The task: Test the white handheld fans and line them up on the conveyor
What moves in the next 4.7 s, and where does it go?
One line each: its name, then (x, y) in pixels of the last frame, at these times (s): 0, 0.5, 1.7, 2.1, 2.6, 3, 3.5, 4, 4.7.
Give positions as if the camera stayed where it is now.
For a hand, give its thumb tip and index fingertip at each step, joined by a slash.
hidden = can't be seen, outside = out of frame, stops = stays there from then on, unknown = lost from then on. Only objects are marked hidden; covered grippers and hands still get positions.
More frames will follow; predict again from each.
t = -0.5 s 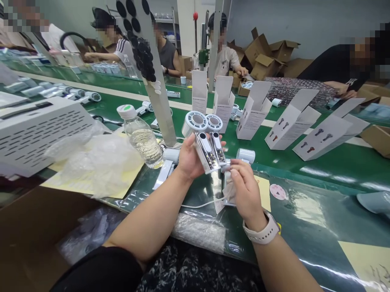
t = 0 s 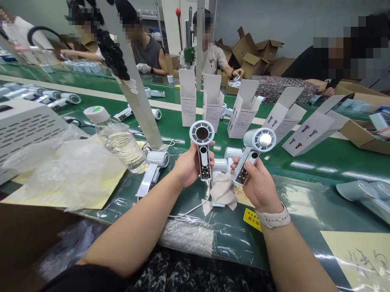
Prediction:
white handheld fan: (203, 149) (209, 149) (208, 148) (212, 150) (213, 152) (215, 154) (213, 152) (221, 159) (223, 162)
white handheld fan: (252, 154) (246, 159) (241, 164) (240, 161) (244, 161) (246, 161) (245, 163) (245, 164) (259, 168)
left hand: (201, 135)/(213, 144) (220, 164)/(218, 149) (218, 158)/(214, 148) (222, 159)/(217, 151) (222, 160)/(216, 153) (224, 163)/(219, 155) (222, 159)/(215, 152) (218, 157)/(214, 154) (226, 161)/(230, 159)
right hand: (246, 158)/(243, 154) (236, 172)/(237, 163) (237, 170)/(234, 165) (236, 166)/(235, 161) (239, 167)/(237, 162) (240, 165)/(238, 161) (244, 163)/(239, 162) (254, 161)/(238, 160) (267, 162)/(251, 169)

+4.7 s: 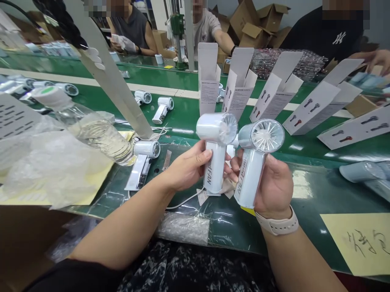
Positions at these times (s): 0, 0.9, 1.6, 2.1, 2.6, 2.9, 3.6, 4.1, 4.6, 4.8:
white handheld fan: (216, 152) (227, 153) (218, 183) (214, 176) (209, 168) (219, 154) (341, 178) stops
white handheld fan: (255, 161) (257, 158) (254, 180) (353, 188) (221, 193) (252, 163) (369, 181) stops
white handheld fan: (163, 109) (163, 109) (163, 109) (163, 109) (163, 109) (163, 109) (163, 109) (163, 109) (196, 98) (208, 147)
white handheld fan: (227, 144) (227, 144) (227, 144) (227, 144) (227, 144) (227, 144) (227, 144) (228, 148) (246, 149) (235, 147)
left hand: (217, 151)/(224, 148) (218, 169)/(219, 148) (215, 172)/(222, 161) unknown
right hand: (266, 150)/(247, 159) (261, 148)/(256, 137) (231, 191)/(242, 160) (374, 213)/(346, 193) (221, 173)/(237, 139) (225, 176)/(258, 129) (282, 160)/(288, 144) (220, 151)/(238, 133) (233, 147)/(253, 127) (223, 142)/(249, 115)

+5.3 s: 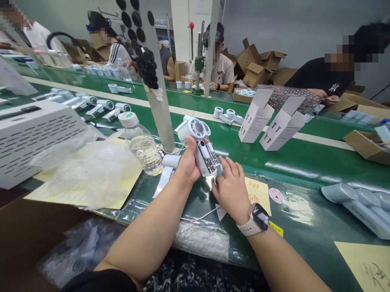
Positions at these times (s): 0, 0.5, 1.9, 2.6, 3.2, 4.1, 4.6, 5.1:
white handheld fan: (200, 144) (198, 151) (205, 157) (230, 153) (243, 158) (234, 157) stops
white handheld fan: (210, 152) (213, 151) (224, 152) (290, 164) (278, 167) (278, 170) (280, 171) (281, 172)
white charging cable: (206, 215) (213, 227) (211, 223) (213, 210) stops
left hand: (190, 133)/(206, 145) (181, 140)/(206, 150) (186, 147)/(210, 158) (225, 152)/(228, 151) (243, 176)/(240, 162) (234, 167)/(231, 156) stops
right hand: (217, 181)/(216, 183) (215, 191)/(215, 192) (221, 177)/(220, 192) (254, 170)/(255, 161) (250, 176)/(245, 170) (253, 176)/(248, 174) (253, 174)/(248, 173) (250, 176)/(248, 174)

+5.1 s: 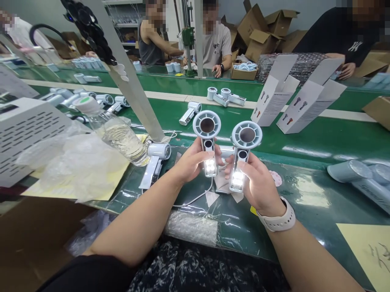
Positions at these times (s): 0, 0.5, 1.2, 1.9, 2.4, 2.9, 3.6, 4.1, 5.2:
white handheld fan: (208, 142) (211, 149) (212, 151) (226, 155) (225, 155) (225, 155) (200, 177) (158, 136) (316, 170)
white handheld fan: (243, 155) (245, 155) (250, 158) (259, 157) (252, 160) (252, 159) (264, 189) (331, 176) (342, 174)
left hand: (215, 154)/(214, 143) (210, 140)/(209, 144) (221, 159)/(224, 151) (221, 161)/(226, 145) (221, 160)/(225, 147) (224, 167)/(225, 146) (211, 181)/(221, 155) (183, 152)/(203, 129) (224, 150)/(212, 130)
right hand: (234, 162)/(233, 159) (249, 147)/(236, 156) (256, 150)/(241, 152) (268, 151)/(254, 141) (256, 153)/(249, 143) (252, 158)/(249, 141) (261, 215)/(271, 181) (286, 170)/(290, 154) (317, 176)/(334, 167)

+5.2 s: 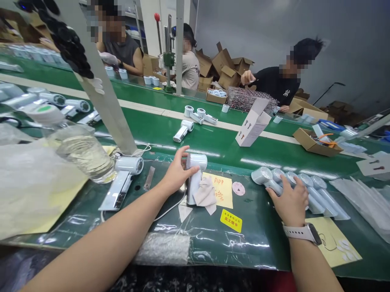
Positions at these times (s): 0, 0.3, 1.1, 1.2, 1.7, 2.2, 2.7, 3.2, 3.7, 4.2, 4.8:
white handheld fan: (195, 174) (171, 157) (169, 158) (169, 159) (156, 149) (159, 155) (154, 156) (159, 158) (160, 154) (180, 155) (180, 153)
white handheld fan: (183, 131) (183, 131) (159, 151) (159, 157) (160, 151) (153, 154) (157, 155) (161, 154) (160, 152) (203, 159) (198, 163)
white charging cable: (171, 209) (171, 209) (171, 209) (171, 209) (175, 230) (165, 230) (168, 225) (170, 228) (175, 218) stops
left hand: (199, 166)/(188, 147) (163, 139)/(179, 149) unknown
right hand: (270, 186)/(280, 178) (216, 163)/(219, 152) (185, 165)/(179, 163) (187, 175)/(180, 164) (177, 192)/(174, 190) (170, 186)/(176, 199) (176, 183)/(178, 195) (178, 181)/(181, 196) (193, 177)/(190, 178) (206, 167)/(209, 163) (202, 173)/(203, 168)

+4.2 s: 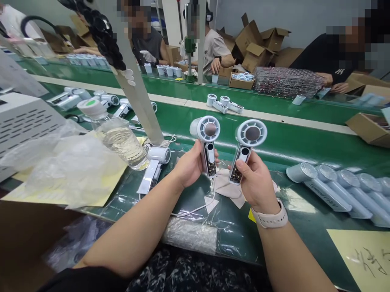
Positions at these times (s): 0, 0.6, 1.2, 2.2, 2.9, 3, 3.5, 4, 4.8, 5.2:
white handheld fan: (207, 144) (207, 143) (210, 147) (212, 147) (211, 152) (211, 151) (215, 155) (208, 151) (218, 155) (217, 153)
white handheld fan: (246, 150) (243, 153) (244, 153) (241, 157) (238, 162) (236, 162) (243, 166) (237, 158) (253, 165) (249, 159)
left hand: (207, 141)/(213, 148) (217, 162)/(215, 144) (219, 164)/(219, 146) (220, 157)/(217, 150) (204, 141)/(207, 148) (206, 144)/(207, 147) (215, 161)/(219, 160) (207, 137)/(219, 153) (216, 161)/(219, 145) (216, 155)/(219, 144)
right hand: (237, 158)/(239, 154) (233, 164)/(232, 159) (235, 164)/(233, 159) (237, 159)/(233, 162) (250, 152)/(229, 156) (248, 154)/(229, 155) (248, 157)/(237, 163) (231, 170)/(238, 145) (263, 158)/(250, 156) (258, 156)/(257, 148)

